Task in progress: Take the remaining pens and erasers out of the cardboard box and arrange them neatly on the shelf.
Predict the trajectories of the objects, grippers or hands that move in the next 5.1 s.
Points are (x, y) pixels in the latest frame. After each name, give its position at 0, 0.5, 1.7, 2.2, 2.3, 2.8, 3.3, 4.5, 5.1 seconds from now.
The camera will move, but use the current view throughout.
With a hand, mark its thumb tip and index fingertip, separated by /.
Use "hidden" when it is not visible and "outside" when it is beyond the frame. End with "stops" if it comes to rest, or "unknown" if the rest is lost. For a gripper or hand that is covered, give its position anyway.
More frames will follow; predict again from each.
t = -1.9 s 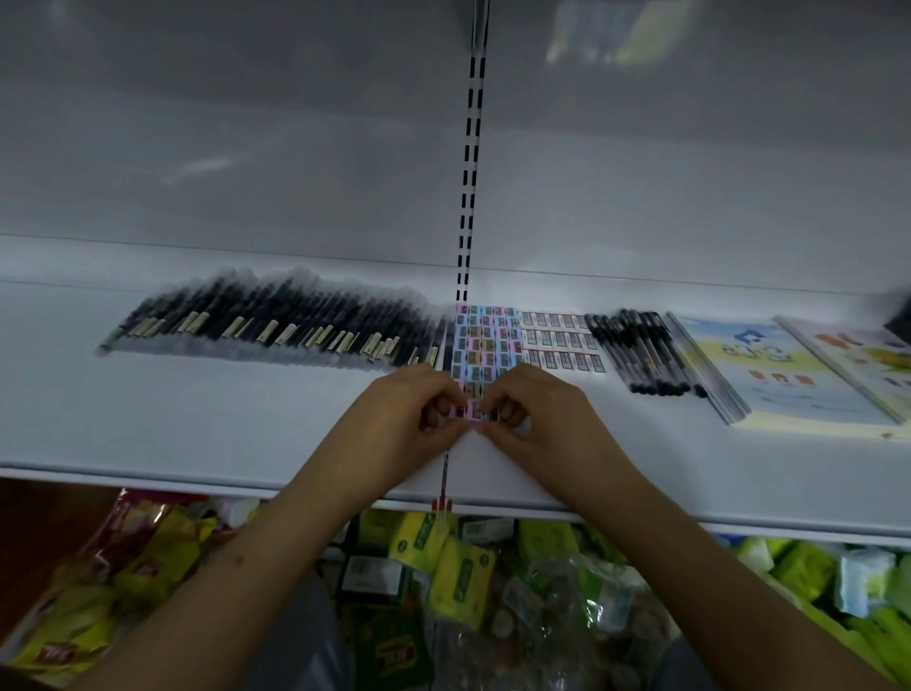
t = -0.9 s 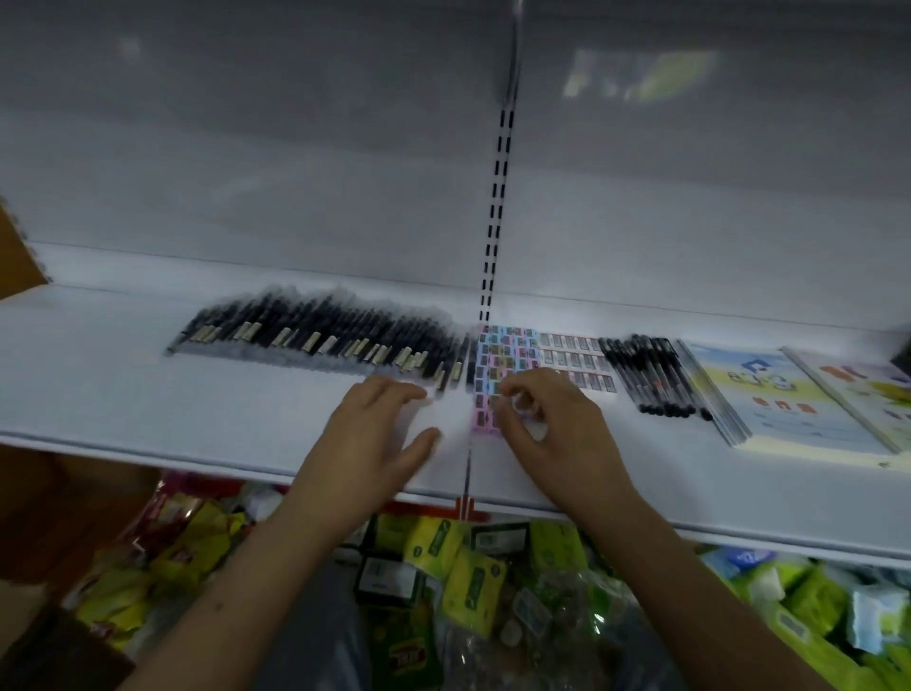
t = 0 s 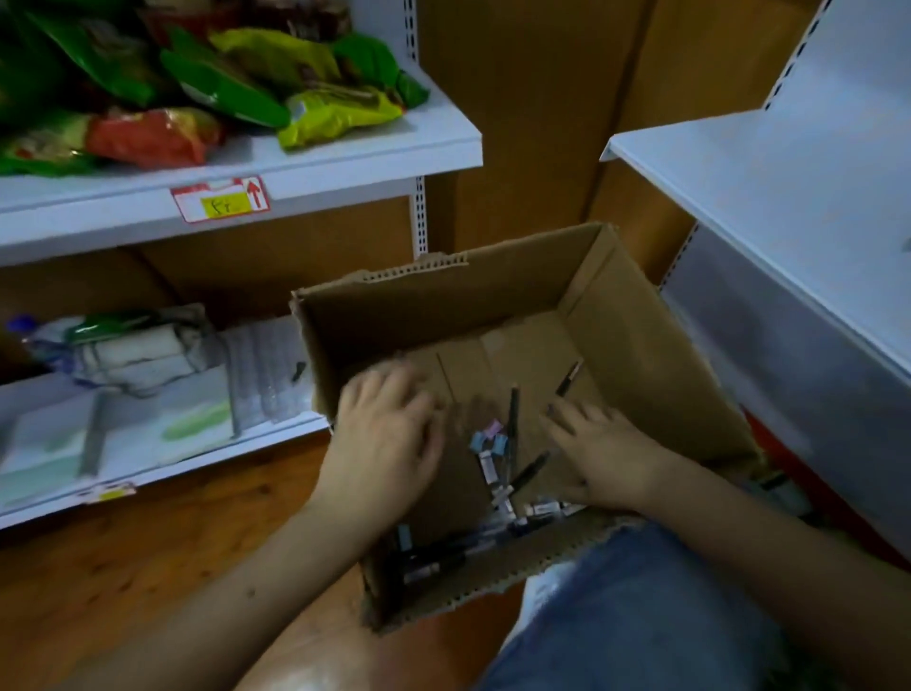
blue pencil sharpener: hidden hidden hidden hidden hidden (424, 453) (599, 296) outside outside
blue pencil sharpener: hidden hidden (495, 493) (500, 495) (502, 494) (512, 416) (833, 313) outside hidden
left hand: (440, 422)/(439, 397) (406, 411)/(391, 374) unknown
right hand: (550, 488)/(531, 407) (478, 495)/(451, 437) (496, 511)/(475, 496) (499, 504)/(486, 499) (501, 506)/(490, 499) (499, 430)/(500, 432) (783, 319)/(783, 323) unknown

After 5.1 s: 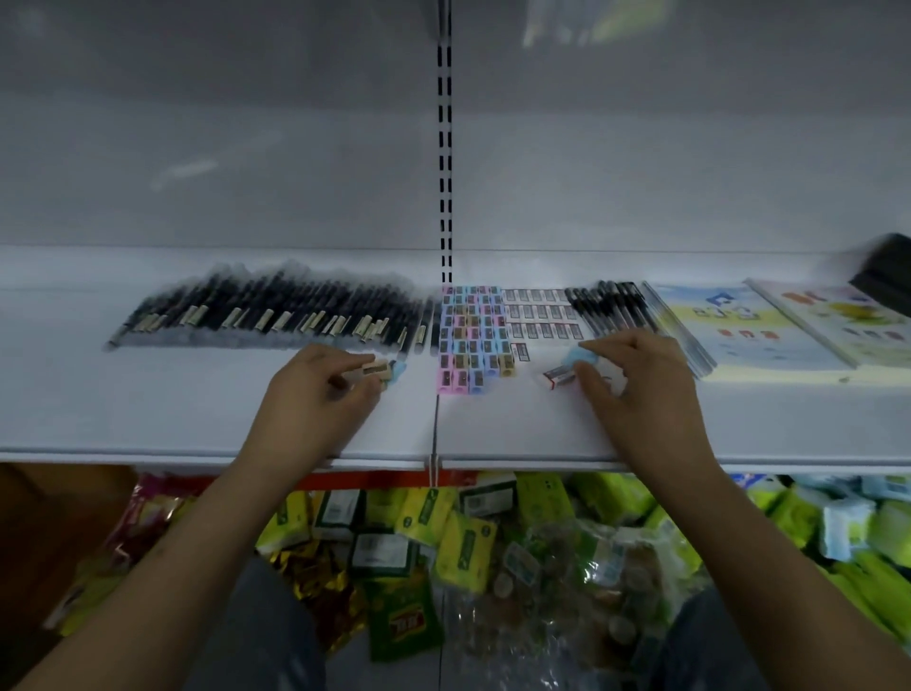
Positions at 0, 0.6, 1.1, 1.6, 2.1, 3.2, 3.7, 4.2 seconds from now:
blue pencil sharpener: (396, 368) (396, 368) (396, 368) (396, 368) hidden hidden (394, 371) (437, 407)
tan pencil sharpener: (376, 370) (452, 414) (459, 417) (467, 417) (543, 382) (508, 380) (506, 380) hidden
tan pencil sharpener: hidden (368, 384) (368, 384) (372, 387) (445, 397) (451, 415) (451, 415) hidden
blue pencil sharpener: (581, 358) (525, 391) (502, 394) (501, 394) (501, 394) (492, 380) stops
left hand: (373, 372)/(373, 353) (465, 438)/(463, 388) (466, 431)/(475, 403) (383, 403)/(386, 358) (449, 416)/(449, 390) (427, 399)/(424, 363) (400, 377)/(408, 358) (457, 421)/(446, 399)
right hand: (580, 361)/(581, 347) (526, 402)/(520, 372) (523, 415)/(500, 401) (462, 428)/(462, 401) (544, 389)/(531, 368) (502, 391)/(498, 381) (516, 370)/(501, 359) (461, 421)/(455, 407)

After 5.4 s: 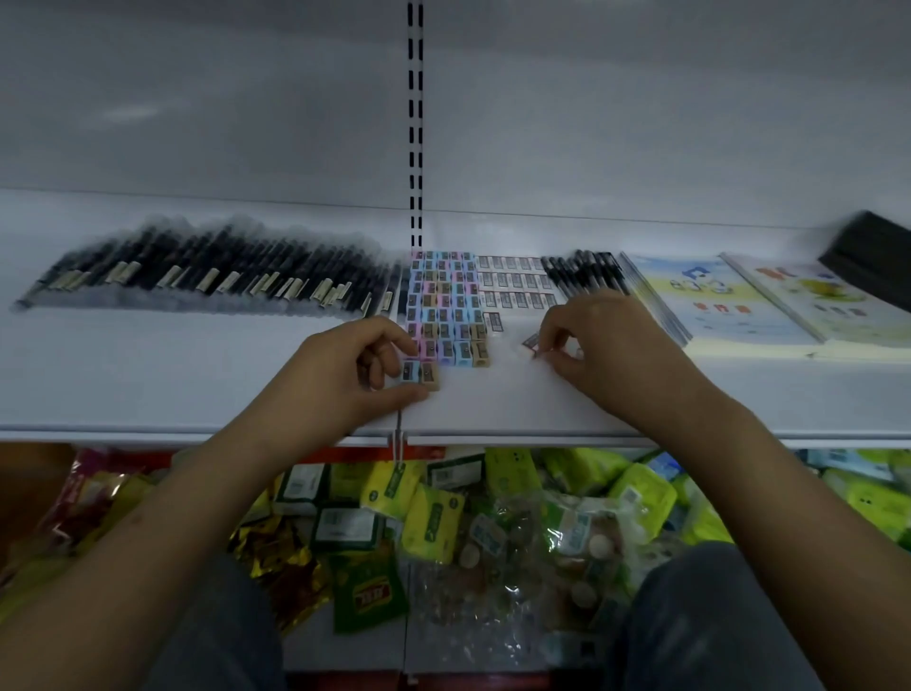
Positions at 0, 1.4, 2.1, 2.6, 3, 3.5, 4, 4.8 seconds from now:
white sleeved eraser: (531, 342) hidden (550, 346) (558, 354) (520, 328) (510, 319) (510, 319) hidden
white sleeved eraser: (579, 363) (579, 363) (598, 362) (577, 355) (538, 328) (526, 319) stops
left hand: (425, 390)/(416, 355) (420, 384)/(412, 352) (548, 349)/(553, 338) (383, 296)/(409, 293) (381, 331)/(399, 317) (391, 316)/(406, 312) (431, 387)/(413, 364) (301, 374)/(299, 359)
right hand: (546, 355)/(542, 354) (445, 382)/(444, 360) (586, 380)/(583, 351) (555, 370)/(542, 345) (524, 341)/(519, 333) (510, 331)/(518, 303) (444, 382)/(465, 372) (419, 334)/(426, 332)

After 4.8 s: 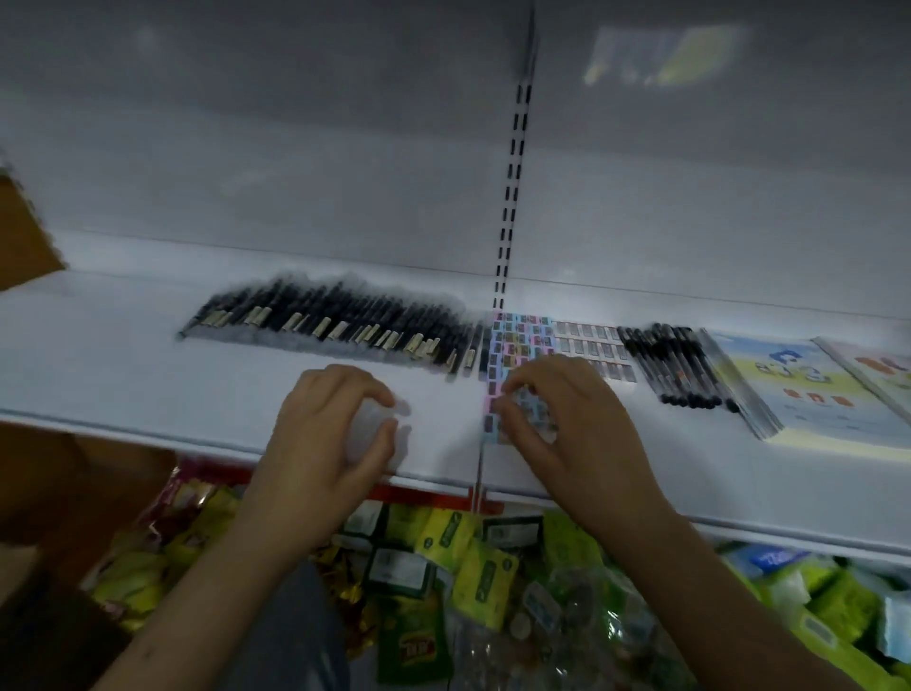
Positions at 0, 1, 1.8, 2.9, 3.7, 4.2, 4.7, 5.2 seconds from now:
left hand: (395, 422)/(395, 409) outside unknown
right hand: (503, 397)/(506, 394) outside outside outside outside outside outside outside

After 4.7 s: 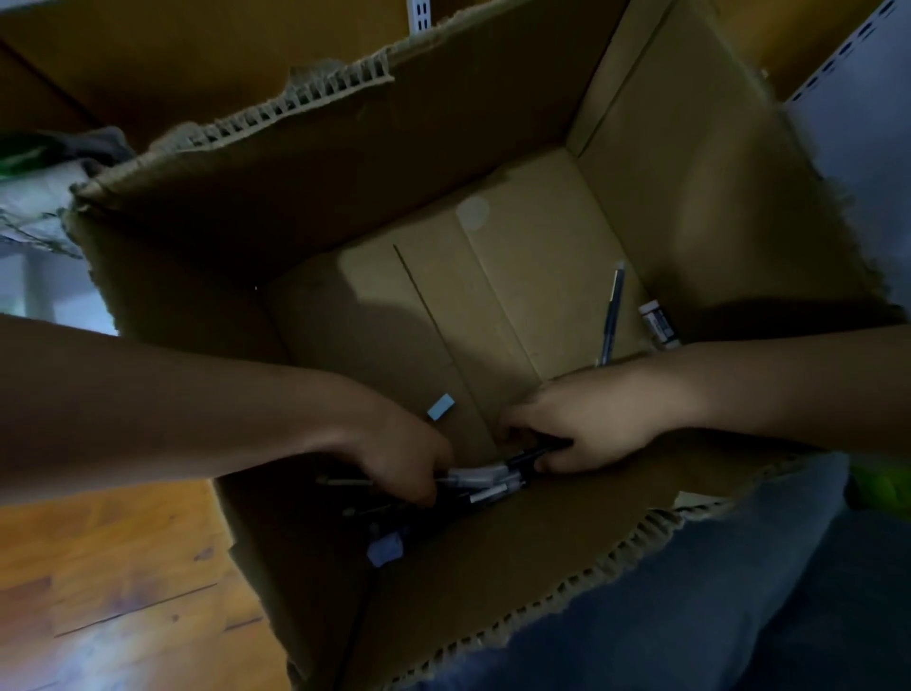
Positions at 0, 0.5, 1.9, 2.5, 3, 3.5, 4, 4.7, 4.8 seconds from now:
bunch of black pens: (420, 492) (428, 498) (436, 172) hidden hidden outside outside outside outside
small bunch of black pens: (534, 454) (527, 458) (566, 126) hidden hidden hidden hidden hidden hidden
left hand: (434, 493)/(423, 497) (419, 532)/(437, 511) (470, 206)/(434, 232) unknown
right hand: (533, 465)/(513, 444) (527, 474)/(500, 457) (549, 138)/(548, 159) unknown

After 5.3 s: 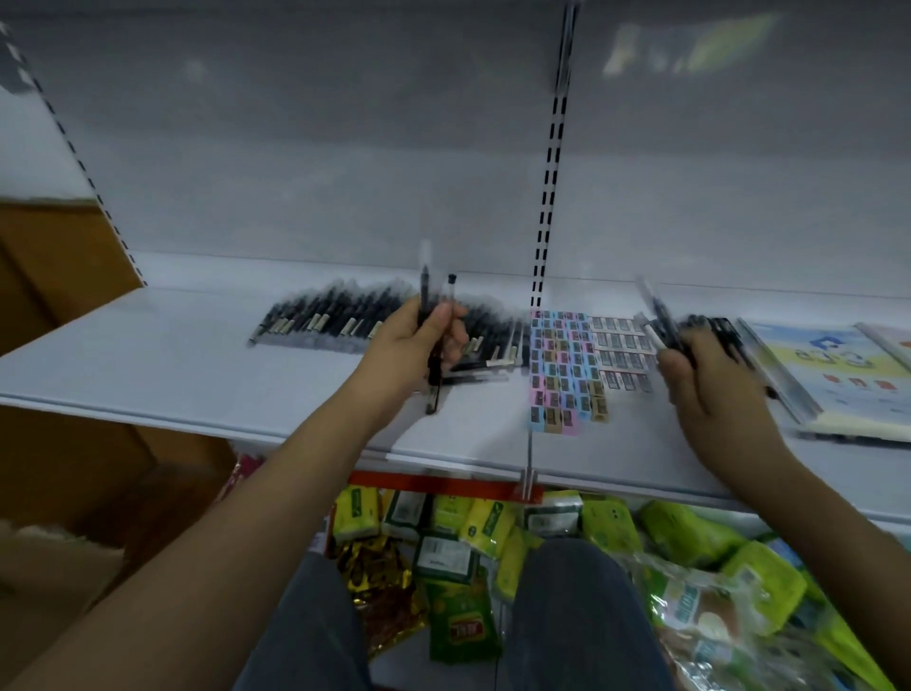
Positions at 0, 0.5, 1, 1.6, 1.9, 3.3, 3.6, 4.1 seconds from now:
bunch of black pens: (433, 331) (462, 343) (442, 306) (498, 315) (547, 354) (490, 318) (432, 303) (457, 340)
small bunch of black pens: (669, 328) (558, 272) (745, 325) (665, 335) (623, 340) (828, 409) (751, 357) (636, 353)
left hand: (443, 309)/(461, 317) (475, 330)/(488, 350) (447, 317)/(456, 331) (510, 344)/(521, 356) (585, 389)/(556, 421) (494, 337)/(502, 354) (443, 316)/(426, 354) (460, 364)/(446, 361)
right hand: (659, 345)/(664, 363) (524, 294)/(525, 304) (723, 336)/(753, 358) (653, 324)/(632, 331) (618, 319)/(593, 336) (822, 426)/(833, 413) (718, 348)/(719, 382) (611, 346)/(604, 376)

